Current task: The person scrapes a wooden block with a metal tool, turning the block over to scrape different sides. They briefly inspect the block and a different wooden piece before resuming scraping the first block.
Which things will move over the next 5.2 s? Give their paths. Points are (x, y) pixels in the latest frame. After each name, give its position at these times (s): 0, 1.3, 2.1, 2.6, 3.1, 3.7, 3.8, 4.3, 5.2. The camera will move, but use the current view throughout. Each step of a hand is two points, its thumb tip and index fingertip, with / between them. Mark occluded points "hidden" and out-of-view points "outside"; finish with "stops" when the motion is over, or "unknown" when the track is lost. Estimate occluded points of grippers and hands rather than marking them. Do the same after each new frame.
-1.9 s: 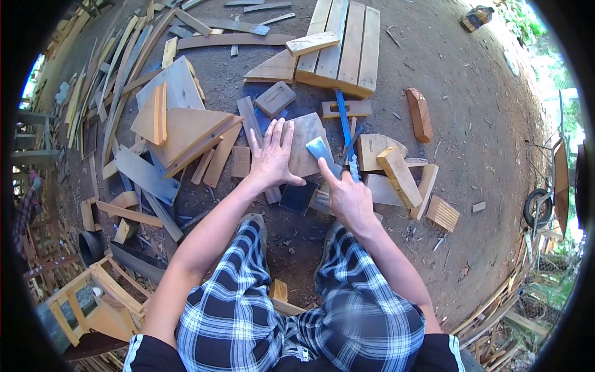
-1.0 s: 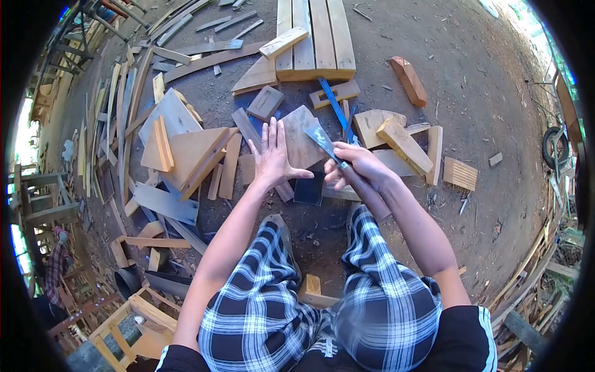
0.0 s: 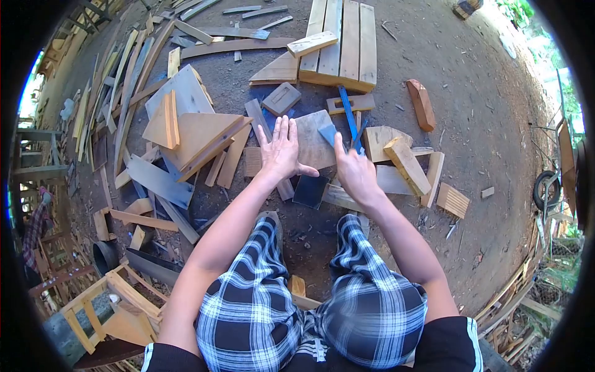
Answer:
wide metal chisel with wooden handle: (337, 145) (334, 151) (328, 128) (335, 134) (340, 146) (351, 166) (346, 154) (345, 151) (346, 163)
right hand: (347, 162)/(344, 136) (346, 171)/(342, 142) (340, 150)/(336, 125) (348, 158)/(343, 129) (354, 169)/(348, 140) (362, 183)/(354, 154) (357, 172)/(349, 143) (358, 171)/(351, 143) (359, 181)/(351, 153)

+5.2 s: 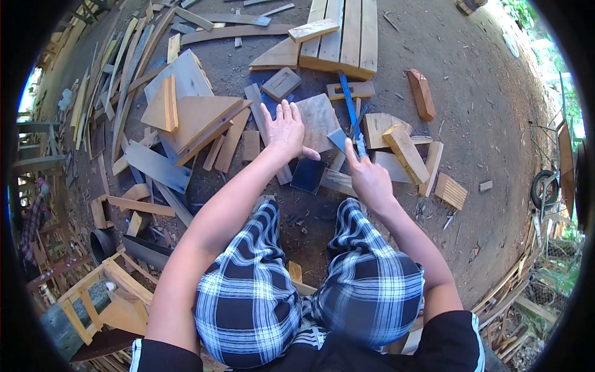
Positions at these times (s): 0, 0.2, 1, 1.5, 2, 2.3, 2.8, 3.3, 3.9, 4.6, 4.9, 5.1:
wide metal chisel with wooden handle: (345, 147) (326, 111) (332, 142) (330, 142) (323, 132) (311, 116) (305, 112) (300, 111) (323, 140) (315, 118) (328, 142) (309, 116)
left hand: (315, 160)/(289, 102) (314, 161)/(288, 102) (308, 160)/(284, 102) (310, 159)/(283, 103) (311, 159)/(277, 109) stops
right hand: (358, 165)/(351, 137) (339, 131)/(333, 103) (344, 160)/(337, 132) (341, 157)/(332, 129) (340, 153)/(330, 125) (326, 136)/(318, 109) (320, 134)/(312, 109) (316, 135)/(307, 109) (335, 155)/(324, 129) (331, 141)/(319, 114) (343, 161)/(331, 134) (325, 138)/(314, 112)

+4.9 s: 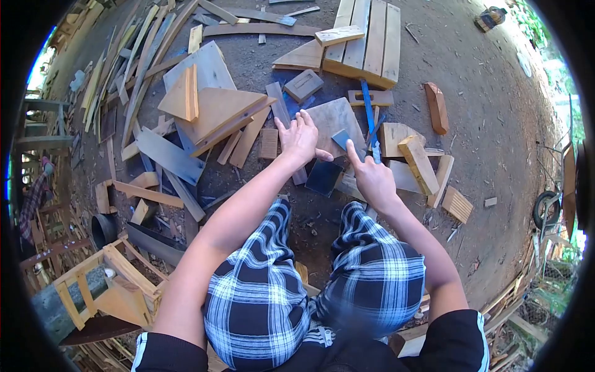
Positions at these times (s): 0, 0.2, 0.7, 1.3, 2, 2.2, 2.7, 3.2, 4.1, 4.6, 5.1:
wide metal chisel with wooden handle: (349, 147) (332, 120) (325, 115) (342, 131) (353, 135) (346, 117) (350, 117) (351, 129) (335, 116) (332, 120) (334, 126)
right hand: (361, 166)/(352, 139) (346, 143)/(337, 116) (337, 139)/(331, 114) (356, 154)/(347, 125) (363, 155)/(355, 129) (360, 143)/(352, 115) (360, 142)/(353, 115) (364, 155)/(356, 128) (349, 139)/(338, 113) (346, 145)/(337, 119) (349, 150)/(337, 122)

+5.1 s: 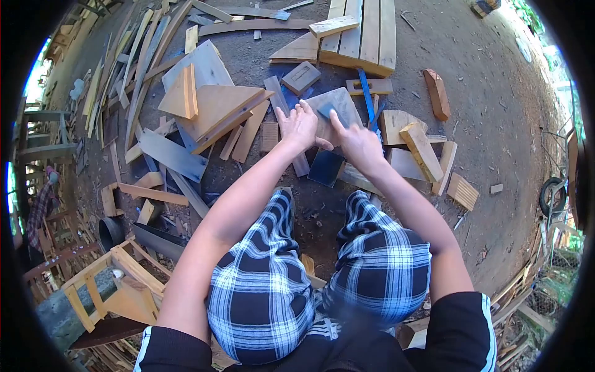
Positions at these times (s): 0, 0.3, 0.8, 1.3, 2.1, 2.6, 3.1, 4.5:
square grey wooden block: (331, 117) (332, 117) (330, 117) (330, 117) (323, 134) (327, 141) (327, 106) (328, 111)
wide metal chisel with wooden handle: (333, 115) (331, 112) (331, 103) (333, 100) (349, 146) (360, 158) (367, 115) (359, 129)
right hand: (349, 139)/(335, 111) (346, 134)/(334, 108) (347, 127)/(336, 103) (348, 119)/(337, 96) (343, 139)/(352, 120) (347, 149)/(360, 134) (357, 116)/(373, 94) (367, 143)/(355, 118)

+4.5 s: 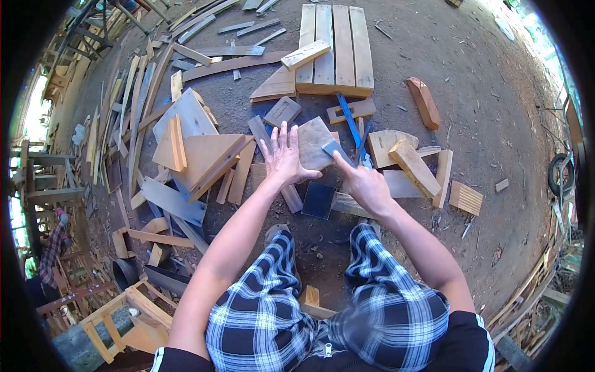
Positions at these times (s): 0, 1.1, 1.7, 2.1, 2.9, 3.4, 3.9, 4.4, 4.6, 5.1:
wide metal chisel with wooden handle: (342, 160) (337, 143) (333, 130) (336, 134) (353, 163) (347, 155) (342, 142) (337, 131) (347, 148) (350, 158)
right hand: (352, 173)/(337, 149) (349, 161)/(334, 137) (345, 150)/(329, 127) (347, 153)/(333, 129) (361, 179)/(344, 153) (356, 171)/(340, 146) (354, 161)/(338, 137) (351, 154)/(335, 130) (356, 167)/(340, 142) (359, 175)/(342, 150)

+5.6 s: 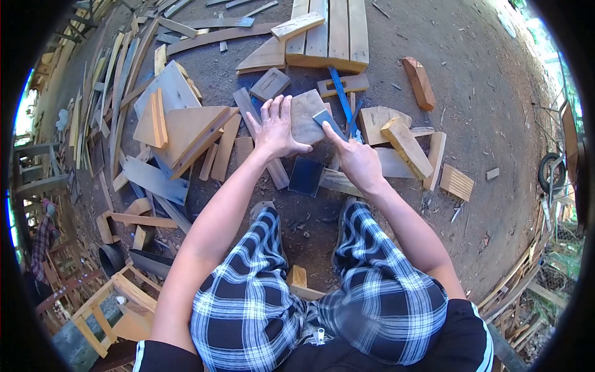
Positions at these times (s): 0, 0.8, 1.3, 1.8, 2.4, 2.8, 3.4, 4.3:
wide metal chisel with wooden handle: (333, 128) (322, 111) (320, 102) (316, 108) (351, 154) (326, 170) (336, 150) (340, 132)
left hand: (308, 152)/(285, 96) (302, 155)/(266, 103) unknown
right hand: (347, 152)/(328, 124) (336, 133)/(317, 109) (332, 123)/(315, 100) (329, 131)/(311, 105) (337, 137)/(345, 131) (329, 133)/(323, 137) (327, 116)/(323, 126) (326, 110)/(328, 118)

